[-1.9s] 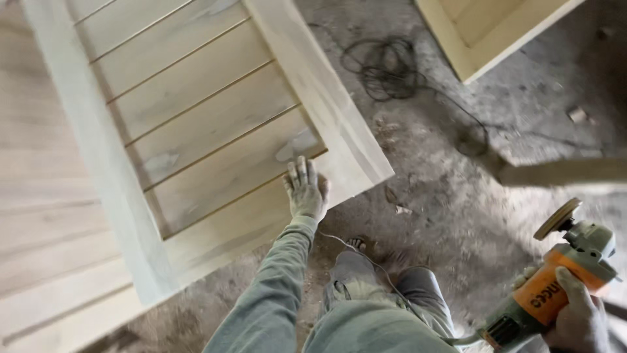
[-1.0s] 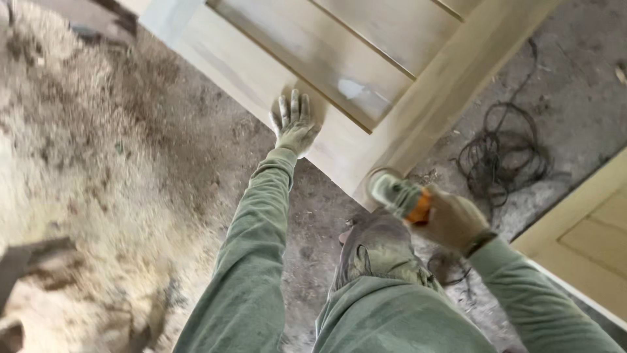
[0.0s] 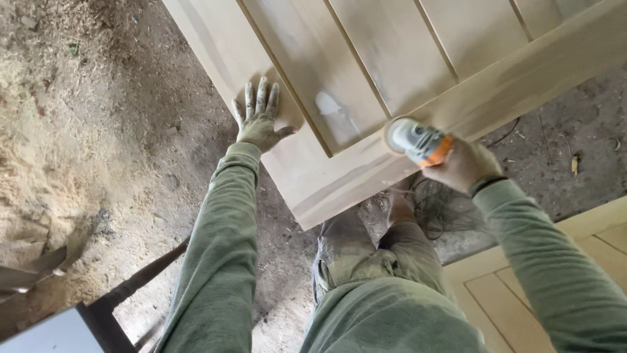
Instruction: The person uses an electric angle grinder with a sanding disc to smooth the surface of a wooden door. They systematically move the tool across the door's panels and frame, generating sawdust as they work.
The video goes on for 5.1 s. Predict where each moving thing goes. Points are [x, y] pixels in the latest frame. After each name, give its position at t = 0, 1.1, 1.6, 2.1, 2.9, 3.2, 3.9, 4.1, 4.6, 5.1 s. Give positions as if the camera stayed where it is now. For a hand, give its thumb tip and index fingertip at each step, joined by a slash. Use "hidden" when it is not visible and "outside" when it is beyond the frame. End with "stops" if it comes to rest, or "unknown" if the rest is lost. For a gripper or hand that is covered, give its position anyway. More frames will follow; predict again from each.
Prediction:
orange and grey angle grinder: [437, 152] [483, 119] [423, 148] [373, 174] [326, 212] [373, 192] [479, 154] [423, 175] [337, 221] [408, 186]
left hand: [298, 132]/[275, 85] [298, 124]/[269, 82] [285, 106]/[271, 83] [281, 101]/[271, 84] [281, 101]/[274, 84] [283, 100]/[273, 83] stops
right hand: [420, 170]/[431, 147] [462, 125]/[471, 117] [406, 158]/[415, 145] [358, 185]/[370, 170] [322, 226]/[334, 206] [364, 209]/[380, 184] [455, 159]/[465, 148] [405, 184]/[410, 168] [333, 233]/[344, 214] [398, 202]/[413, 179]

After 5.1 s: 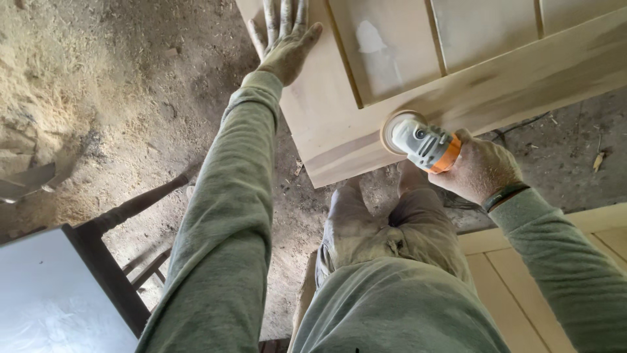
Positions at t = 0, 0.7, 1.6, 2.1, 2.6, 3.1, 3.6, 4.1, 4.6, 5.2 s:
orange and grey angle grinder: [445, 155] [579, 121] [429, 150] [365, 172] [391, 187] [512, 157] outside [475, 153] [341, 187] [496, 157]
right hand: [428, 171]/[452, 148] [549, 128]/[572, 114] [413, 161]/[432, 150] [357, 182]/[376, 170] [382, 200]/[397, 181] [490, 173]/[512, 149] [601, 126]/[621, 116] [454, 162]/[469, 150] [346, 199]/[357, 180] [475, 169]/[506, 152]

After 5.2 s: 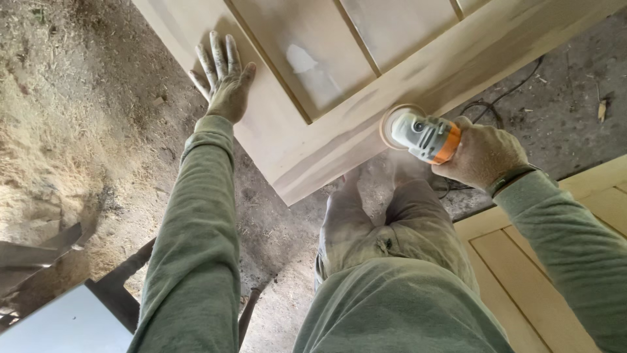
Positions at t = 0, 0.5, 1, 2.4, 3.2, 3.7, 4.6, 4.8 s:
orange and grey angle grinder: [447, 144] [503, 118] [550, 88] [515, 103] [307, 190] [463, 93] outside outside
left hand: [251, 63]/[228, 34] [253, 65]/[223, 36] [251, 64]/[220, 35] [253, 64]/[223, 34] [235, 108]/[244, 80] [348, 142]/[317, 113] [390, 96]/[376, 72] [390, 96]/[375, 72]
right hand: [430, 161]/[456, 138] [482, 140]/[507, 108] [519, 95]/[539, 78] [490, 121]/[514, 106] [311, 200]/[317, 183] [447, 122]/[465, 88] outside outside

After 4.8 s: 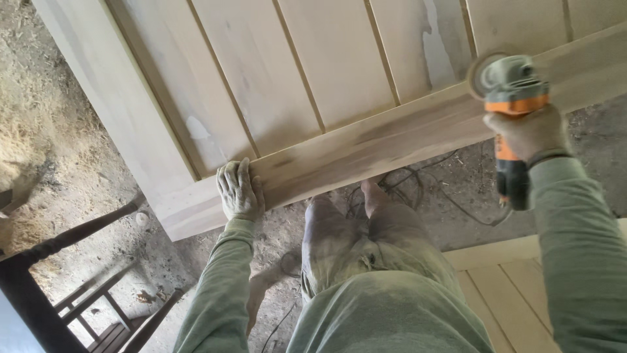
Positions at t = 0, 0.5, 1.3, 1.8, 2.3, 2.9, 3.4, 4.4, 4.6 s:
orange and grey angle grinder: [514, 117] [401, 149] [421, 154] [521, 114] [497, 124] [319, 180] [295, 199] [282, 188] [327, 175]
left hand: [258, 178]/[246, 158] [255, 178]/[242, 158] [284, 179]/[267, 148] [322, 168]/[308, 135] [322, 166]/[306, 134] [166, 165]/[139, 137] [114, 97]/[81, 81] [107, 95]/[76, 79] [107, 94]/[74, 78]
right hand: [493, 120]/[510, 112] [382, 152]/[399, 142] [405, 169]/[428, 147] [501, 129]/[519, 114] [476, 131]/[497, 124] [303, 185]/[326, 175] [275, 202]/[298, 190] [264, 190]/[278, 184] [312, 184]/[307, 173]

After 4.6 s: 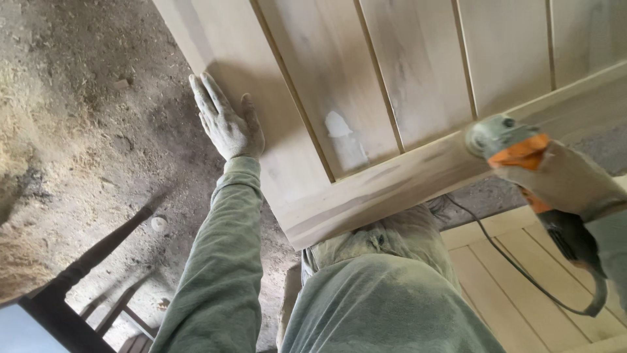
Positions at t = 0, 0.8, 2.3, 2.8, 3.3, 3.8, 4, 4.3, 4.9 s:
orange and grey angle grinder: [529, 169] [551, 122] [405, 131] [447, 119] [497, 101] [562, 81] [601, 66] outside [539, 171]
left hand: [247, 91]/[201, 71] [313, 172]/[276, 168] [341, 207]/[319, 219] [339, 206]/[317, 216] [339, 207]/[317, 219] [337, 208]/[314, 217] [338, 208]/[315, 218] [346, 196]/[319, 209] [361, 178]/[327, 176]
right hand: [505, 178]/[488, 166] [541, 131]/[526, 123] [398, 146]/[387, 141] [438, 134]/[423, 131] [487, 114]/[480, 113] [550, 99]/[531, 101] [583, 87]/[573, 84] outside [527, 184]/[542, 157]

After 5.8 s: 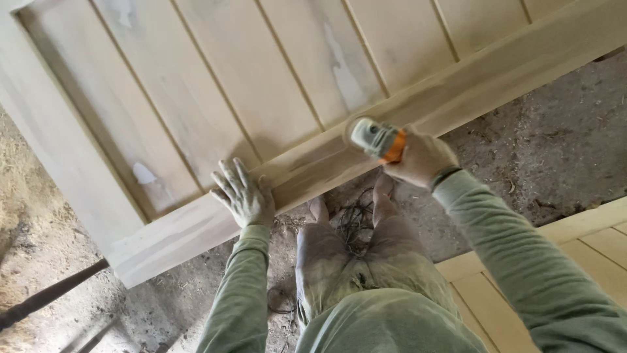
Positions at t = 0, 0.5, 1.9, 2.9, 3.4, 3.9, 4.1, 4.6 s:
orange and grey angle grinder: [394, 146] [543, 70] [372, 144] [441, 138] [515, 103] [608, 61] outside [529, 77]
left hand: [261, 173]/[232, 158] [304, 145]/[271, 128] [256, 177]/[228, 160] [320, 146]/[293, 124] [354, 125]/[331, 100] stops
right hand: [385, 167]/[397, 142] [528, 85]/[539, 68] [360, 158]/[374, 140] [429, 155]/[446, 131] [498, 122]/[519, 103] [584, 72]/[602, 59] [618, 47]/outside [511, 89]/[522, 78]

